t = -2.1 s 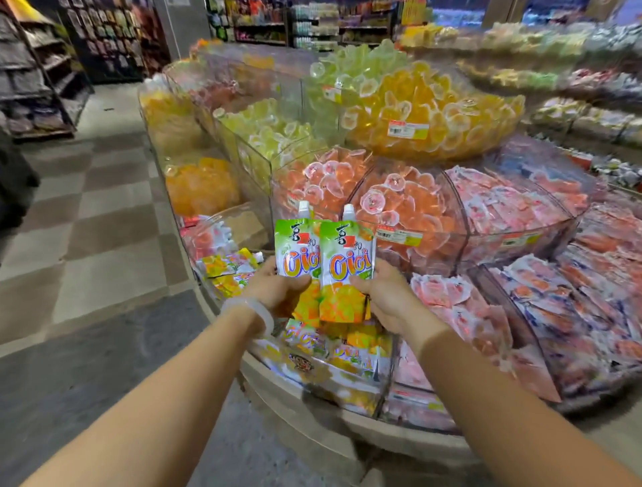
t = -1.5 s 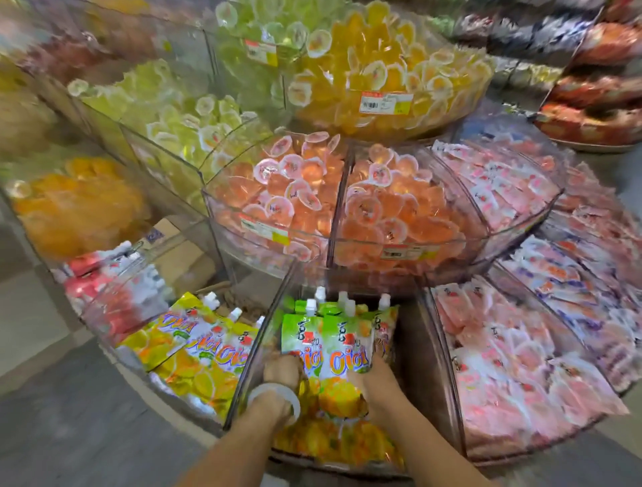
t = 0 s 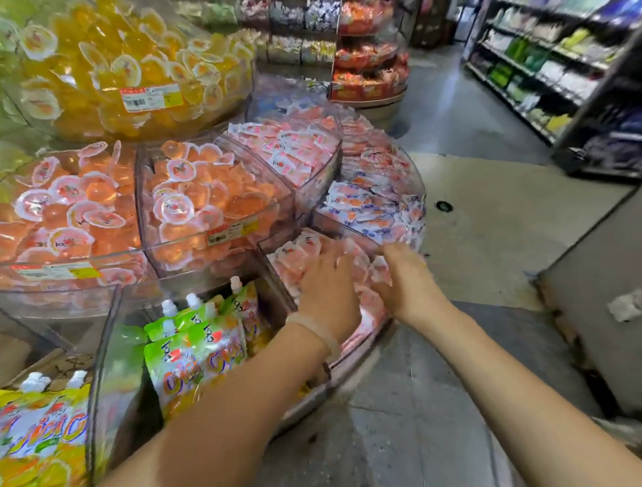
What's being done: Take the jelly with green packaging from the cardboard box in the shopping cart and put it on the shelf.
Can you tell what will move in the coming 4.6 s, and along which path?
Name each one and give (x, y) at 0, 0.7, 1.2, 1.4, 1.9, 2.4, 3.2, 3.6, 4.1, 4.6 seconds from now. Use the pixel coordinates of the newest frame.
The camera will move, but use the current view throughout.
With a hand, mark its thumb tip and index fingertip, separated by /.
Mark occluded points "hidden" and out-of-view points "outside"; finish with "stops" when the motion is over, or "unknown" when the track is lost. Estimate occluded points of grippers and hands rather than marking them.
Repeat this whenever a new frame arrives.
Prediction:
left hand: (353, 290)/(349, 244) outside outside outside outside outside outside outside outside outside
right hand: (374, 280)/(370, 249) outside outside outside outside outside outside outside outside outside

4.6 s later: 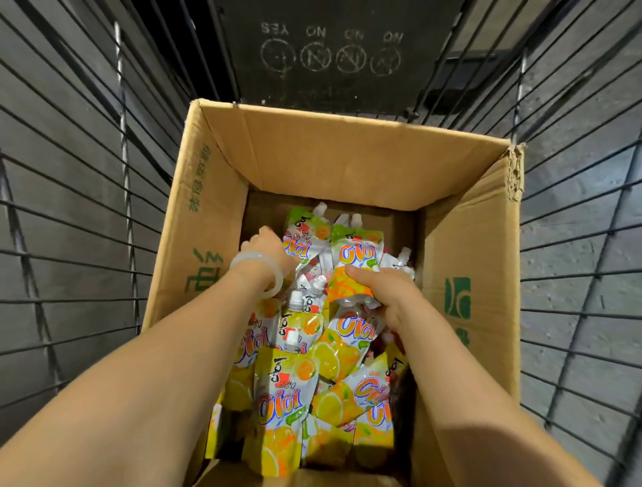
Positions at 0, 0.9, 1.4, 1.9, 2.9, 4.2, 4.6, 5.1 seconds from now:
green jelly pouch: (303, 241) (260, 279) hidden hidden hidden hidden hidden hidden
green jelly pouch: (354, 265) (392, 298) hidden hidden hidden hidden hidden hidden
left hand: (296, 257)/(268, 241) (288, 299)/(274, 275) unknown
right hand: (342, 268)/(353, 276) (379, 319)/(377, 305) unknown

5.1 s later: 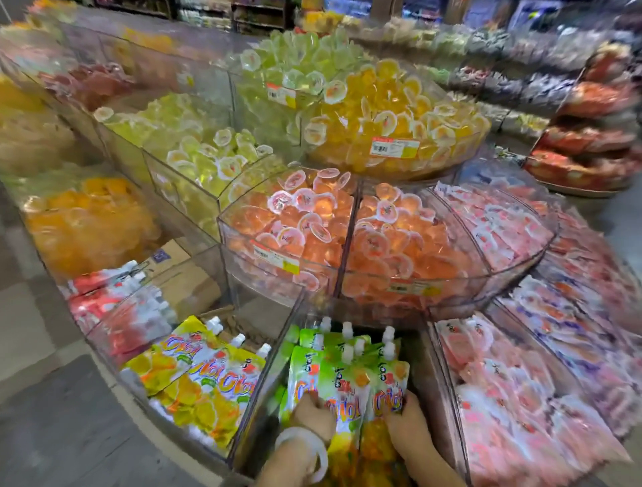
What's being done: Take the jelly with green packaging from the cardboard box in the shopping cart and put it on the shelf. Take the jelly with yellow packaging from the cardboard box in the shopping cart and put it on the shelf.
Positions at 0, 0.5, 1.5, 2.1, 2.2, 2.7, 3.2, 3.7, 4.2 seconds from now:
green jelly pouch: (342, 400) (342, 426) (344, 429) (345, 431) (345, 431) (345, 431) hidden hidden hidden
green jelly pouch: (385, 400) (385, 406) (385, 421) (389, 422) (389, 422) (389, 422) hidden hidden hidden
left hand: (320, 413)/(329, 409) (330, 437)/(308, 398) (332, 397)/(332, 383) (362, 428)/(360, 352) (400, 409)/(397, 334) outside unknown
right hand: (379, 404)/(390, 393) (361, 443)/(389, 373) (386, 405)/(374, 356) (400, 455)/(399, 371) (424, 448)/(428, 364) outside unknown

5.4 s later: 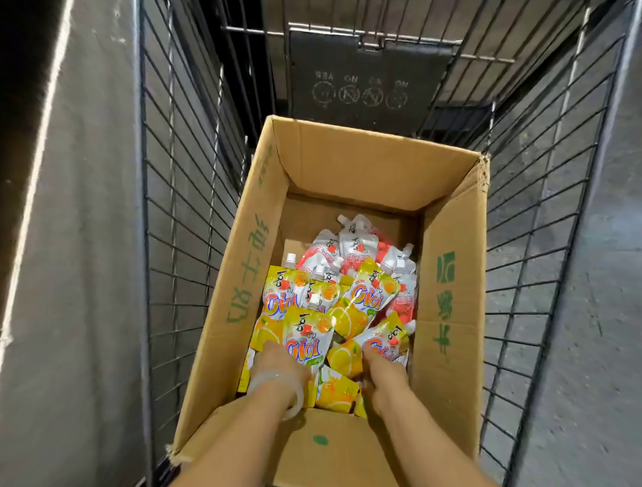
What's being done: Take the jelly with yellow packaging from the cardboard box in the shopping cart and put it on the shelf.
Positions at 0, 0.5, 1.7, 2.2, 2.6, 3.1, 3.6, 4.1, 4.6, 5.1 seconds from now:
yellow jelly pouch: (305, 343) (299, 349) (351, 458) hidden hidden hidden hidden hidden hidden hidden
yellow jelly pouch: (367, 347) (353, 331) (443, 367) hidden hidden hidden hidden hidden hidden hidden
left hand: (307, 366)/(280, 356) (302, 355)/(282, 355) (363, 468)/(339, 408) outside unknown
right hand: (357, 337)/(369, 361) (335, 326)/(362, 328) (449, 403)/(420, 354) unknown

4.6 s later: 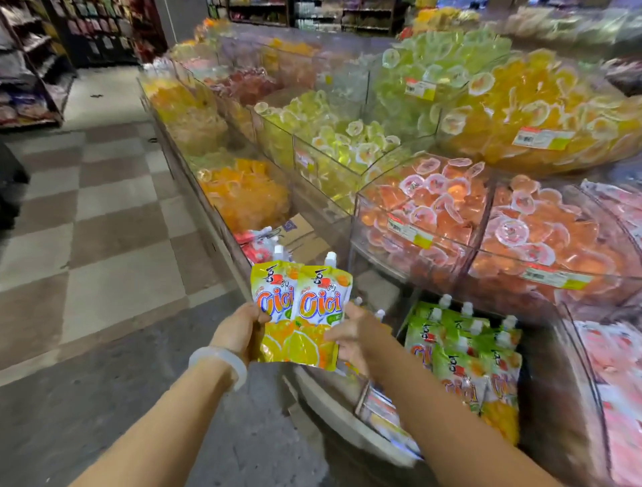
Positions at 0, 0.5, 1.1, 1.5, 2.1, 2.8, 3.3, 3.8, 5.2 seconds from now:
yellow jelly pouch: (275, 309) (321, 224) (340, 251) (342, 264) (342, 256) (342, 246) (337, 244) hidden hidden
yellow jelly pouch: (317, 315) (359, 232) (350, 295) (343, 322) (340, 321) (340, 321) hidden hidden hidden
left hand: (265, 324)/(277, 311) (313, 240)/(319, 236) (337, 264)/(338, 264) (334, 269)/(334, 269) (339, 260)/(341, 265) (341, 270)/(340, 256) (431, 320)/(467, 292) unknown
right hand: (317, 340)/(313, 311) (361, 257)/(362, 232) (351, 304)/(355, 300) (339, 322)/(368, 315) (352, 273)/(350, 273) (352, 272)/(363, 276) (448, 340)/(484, 313) unknown

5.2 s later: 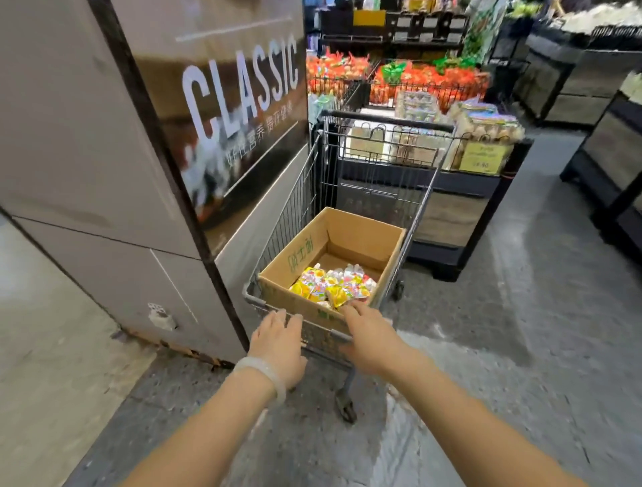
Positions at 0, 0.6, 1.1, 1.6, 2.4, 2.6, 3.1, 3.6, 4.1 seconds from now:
yellow jelly pouch: hidden (310, 246) (310, 272) (313, 277) (323, 249) (315, 253) (197, 312) hidden hidden
yellow jelly pouch: hidden (337, 261) (347, 285) (348, 291) (346, 254) (341, 255) (235, 288) outside hidden
left hand: (308, 350)/(299, 309) (312, 264)/(311, 249) (312, 289)/(298, 281) (318, 288)/(305, 291) (326, 269)/(320, 257) (330, 271)/(317, 261) (227, 326)/(200, 318) outside unknown
right hand: (341, 346)/(340, 309) (339, 269)/(345, 258) (335, 287)/(351, 294) (341, 291)/(346, 303) (342, 265)/(343, 254) (340, 268)/(338, 255) (243, 307)/(231, 288) outside unknown

